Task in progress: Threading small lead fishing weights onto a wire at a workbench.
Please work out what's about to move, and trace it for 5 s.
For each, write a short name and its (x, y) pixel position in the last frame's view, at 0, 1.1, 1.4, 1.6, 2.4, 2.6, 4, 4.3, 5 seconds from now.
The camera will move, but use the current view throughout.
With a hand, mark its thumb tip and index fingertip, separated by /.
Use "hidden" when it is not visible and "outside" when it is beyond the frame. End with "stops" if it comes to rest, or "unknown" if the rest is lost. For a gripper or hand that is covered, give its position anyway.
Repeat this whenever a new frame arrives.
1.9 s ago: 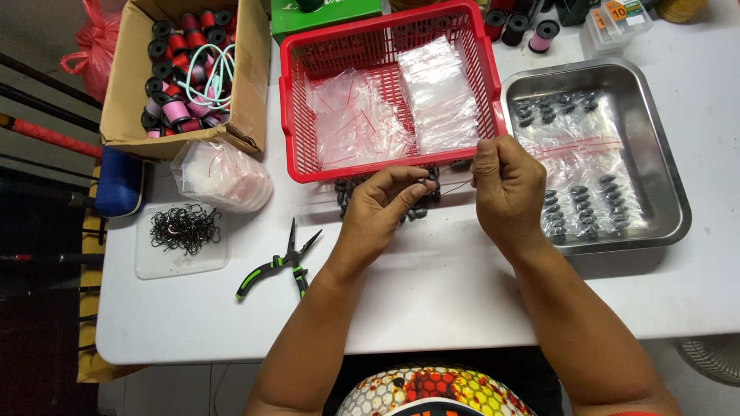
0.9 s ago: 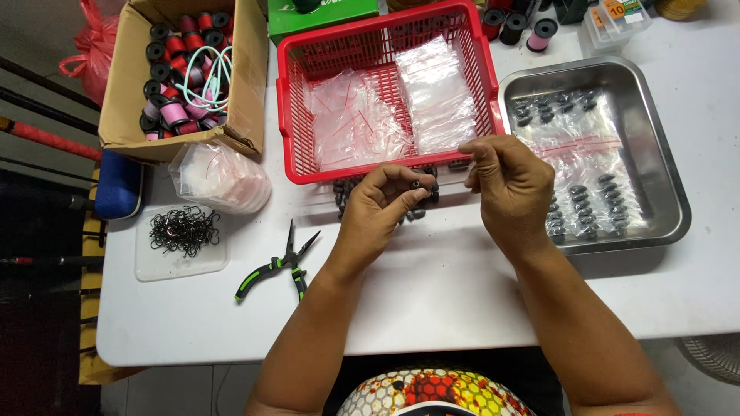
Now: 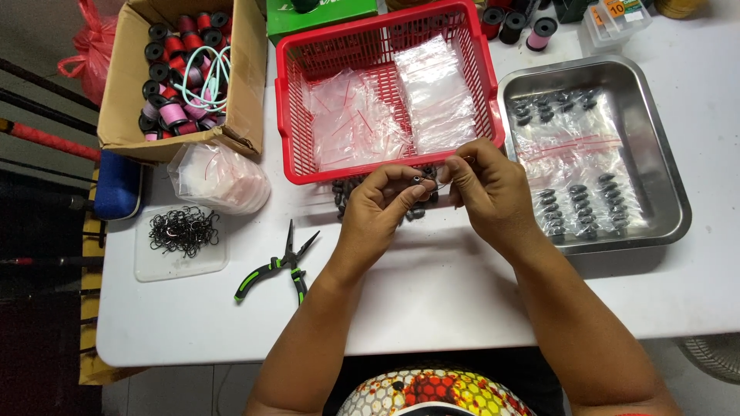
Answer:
thin bent metal wire: (446, 178) (461, 159) (462, 158) (463, 158) (463, 156) (458, 170) (439, 151) (439, 150) (457, 169)
right hand: (449, 157)/(448, 171) (480, 136)/(467, 156) (483, 133)/(469, 152) (484, 133)/(470, 151) (481, 133)/(469, 153) (479, 145)/(468, 160) (433, 174)/(426, 159) (433, 175)/(426, 160) (482, 156)/(468, 170)

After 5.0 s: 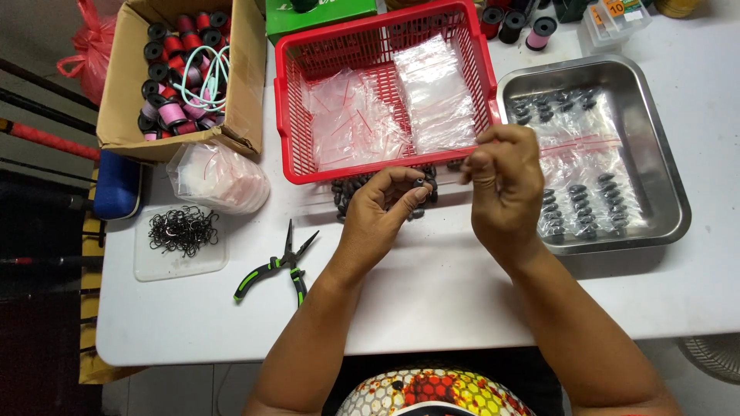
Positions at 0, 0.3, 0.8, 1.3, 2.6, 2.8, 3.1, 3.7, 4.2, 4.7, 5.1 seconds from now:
thin bent metal wire: (457, 169) (441, 159) (437, 158) (438, 158) (461, 162) (454, 169) (449, 176) (444, 183) (440, 193) (434, 199) (435, 199)
right hand: (481, 155)/(467, 170) (435, 177)/(432, 164) (427, 186)/(427, 172) (427, 188)/(427, 173) (483, 136)/(473, 161) (467, 144)/(458, 171) (459, 150)/(449, 177) (454, 153)/(447, 180) (441, 159)/(440, 182) (434, 168)/(434, 187) (438, 168)/(434, 188)

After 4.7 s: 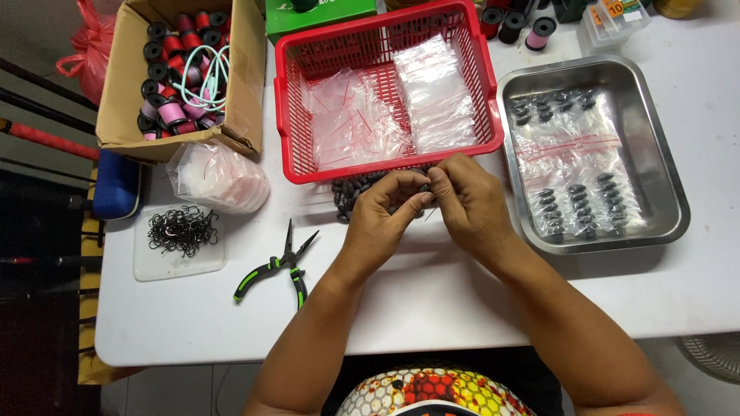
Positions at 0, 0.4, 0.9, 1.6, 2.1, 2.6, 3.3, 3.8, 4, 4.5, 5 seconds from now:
thin bent metal wire: (434, 199) (434, 199) (435, 197) (438, 194) (439, 193) (443, 189) (447, 187) (445, 188) (444, 190) (435, 198) (434, 199)
right hand: (433, 168)/(433, 187) (437, 168)/(434, 188) (440, 165)/(432, 187) (442, 162)/(431, 184) (444, 160)/(431, 185) (456, 154)/(442, 178) (463, 148)/(450, 173) (458, 152)/(444, 179) (455, 154)/(441, 181) (436, 168)/(434, 189) (435, 168)/(435, 188)

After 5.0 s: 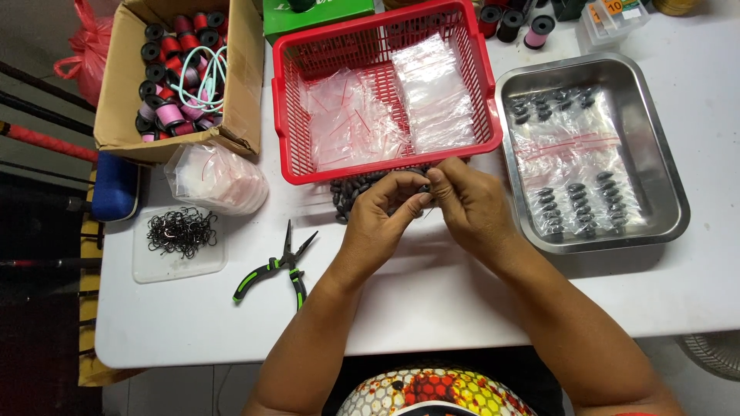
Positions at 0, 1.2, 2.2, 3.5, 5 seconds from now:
small dark lead weight: (423, 188) (400, 178) (402, 178) (394, 169) (427, 190)
thin bent metal wire: (432, 199) (429, 161) (424, 165) (406, 185) (443, 183)
left hand: (432, 194)/(432, 180) (406, 184)/(406, 168) (405, 185)/(405, 170) (401, 176)/(400, 164) (433, 193)/(433, 176)
right hand: (433, 168)/(434, 188) (421, 190)/(424, 183) (417, 188)/(419, 188) (404, 199)/(406, 199) (459, 157)/(452, 181)

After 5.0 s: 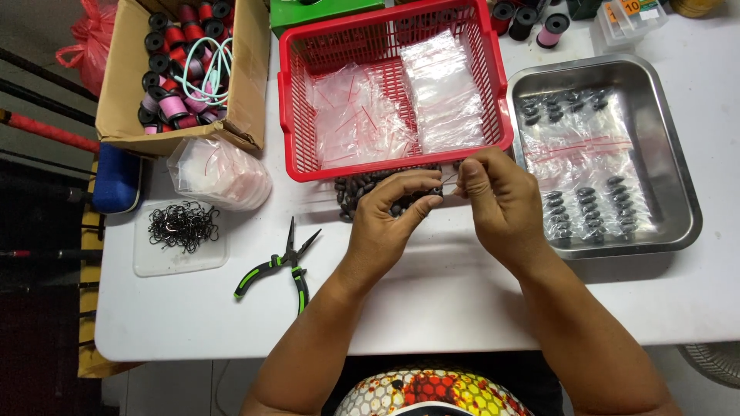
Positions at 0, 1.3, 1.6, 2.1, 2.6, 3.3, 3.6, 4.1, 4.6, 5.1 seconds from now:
thin bent metal wire: (451, 185) (446, 189) (447, 190) (440, 205) (443, 198) (433, 207) (437, 201) (439, 198) (429, 210) (436, 210)
left hand: (440, 195)/(441, 178) (434, 193)/(440, 185) (432, 193)/(444, 186) (438, 196)/(442, 183) (442, 200)/(440, 185) (440, 200)/(434, 188) (438, 200)/(431, 189) (436, 200)/(428, 187) (433, 203)/(430, 190) (439, 200)/(437, 189)
right hand: (469, 159)/(460, 184) (460, 157)/(457, 183) (459, 160)/(461, 183) (437, 172)/(448, 196) (453, 164)/(461, 194) (434, 177)/(442, 204) (442, 170)/(453, 203) (447, 166)/(457, 199) (424, 179)/(442, 203) (431, 176)/(446, 197)

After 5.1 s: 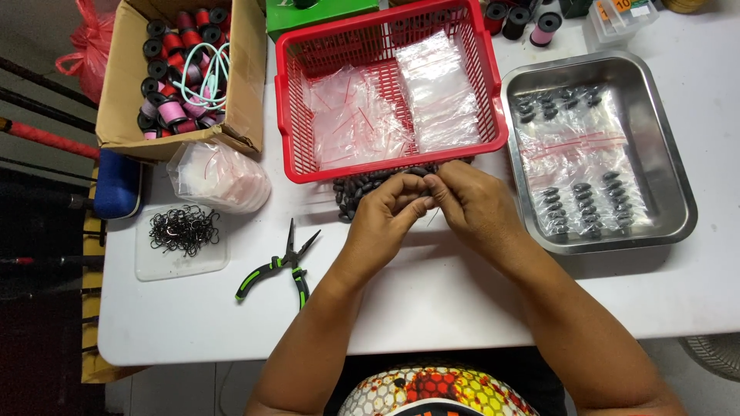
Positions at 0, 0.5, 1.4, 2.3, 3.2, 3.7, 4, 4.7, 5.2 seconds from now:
right hand: (428, 175)/(443, 196) (442, 165)/(454, 192) (441, 169)/(453, 198) (438, 173)/(451, 201) (429, 173)/(445, 198) (427, 180)/(431, 196) (437, 173)/(437, 181) stops

